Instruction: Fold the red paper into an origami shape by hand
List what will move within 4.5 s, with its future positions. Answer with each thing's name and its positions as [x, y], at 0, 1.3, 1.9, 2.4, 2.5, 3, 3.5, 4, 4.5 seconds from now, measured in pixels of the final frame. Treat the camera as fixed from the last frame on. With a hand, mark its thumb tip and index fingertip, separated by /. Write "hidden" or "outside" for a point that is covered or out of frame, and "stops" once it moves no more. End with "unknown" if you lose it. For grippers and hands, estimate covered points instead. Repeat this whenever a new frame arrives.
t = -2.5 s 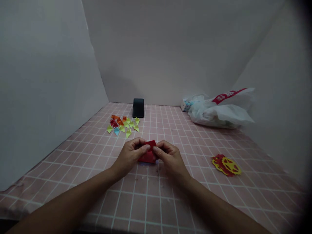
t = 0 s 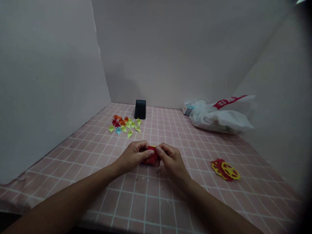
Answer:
small red origami paper: [153, 153] [152, 149] [151, 148] [151, 147] [151, 147] [150, 146] [152, 143] [152, 144] [151, 147]
left hand: [155, 152]/[148, 155] [154, 149]/[148, 151] [151, 144]/[147, 150] [151, 148]/[149, 142] [151, 148]/[149, 142] [149, 143]/[150, 140] [152, 145]/[152, 140] [153, 146]/[150, 141] [153, 148]/[150, 148]
right hand: [155, 146]/[156, 157] [153, 149]/[156, 155] [153, 149]/[155, 158] [154, 149]/[156, 146] [154, 149]/[156, 146] [151, 151]/[151, 146] [154, 146]/[155, 146] [153, 147]/[155, 147] [152, 148]/[153, 150]

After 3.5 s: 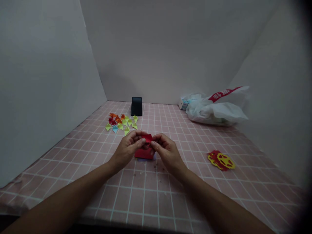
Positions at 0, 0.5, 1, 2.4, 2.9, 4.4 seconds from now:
left hand: [147, 140]/[147, 135] [148, 141]/[146, 137] [149, 143]/[146, 143] [149, 145]/[148, 144] [149, 145]/[145, 148] [146, 141]/[150, 140]
right hand: [150, 142]/[151, 142] [149, 143]/[151, 142] [148, 144]/[149, 145] [151, 144]/[153, 148] [151, 143]/[154, 147] [153, 139]/[154, 142]

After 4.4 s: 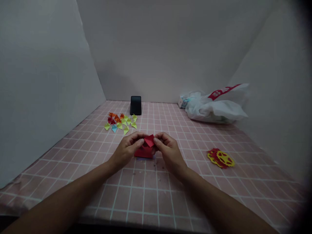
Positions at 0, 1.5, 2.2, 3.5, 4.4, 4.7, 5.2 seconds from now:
left hand: [145, 140]/[149, 138] [147, 147]/[148, 143] [147, 146]/[149, 143] [148, 143]/[148, 141] [147, 143]/[145, 139] [146, 142]/[144, 134] [146, 143]/[145, 138]

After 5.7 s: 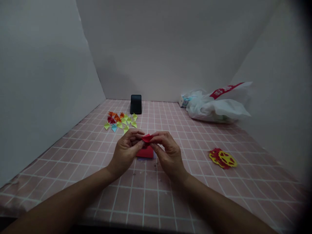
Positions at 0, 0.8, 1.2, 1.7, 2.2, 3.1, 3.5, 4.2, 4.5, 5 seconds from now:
small red origami paper: [147, 138] [149, 138] [149, 138] [149, 139] [148, 142] [149, 142] [149, 144] [148, 147] stops
left hand: [146, 142]/[143, 135] [144, 141]/[145, 139] [144, 141]/[146, 140] [146, 142]/[146, 142] [146, 139]/[145, 139] [148, 144]/[148, 142] [148, 145]/[149, 143] [149, 146]/[148, 144] [148, 146]/[148, 143] [149, 141]/[147, 147]

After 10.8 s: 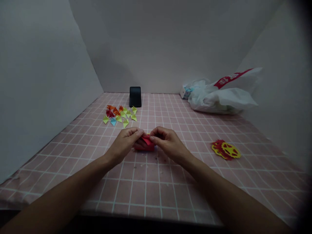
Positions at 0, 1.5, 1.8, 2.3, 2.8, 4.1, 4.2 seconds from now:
left hand: [146, 131]/[147, 137] [149, 137]/[148, 138] stops

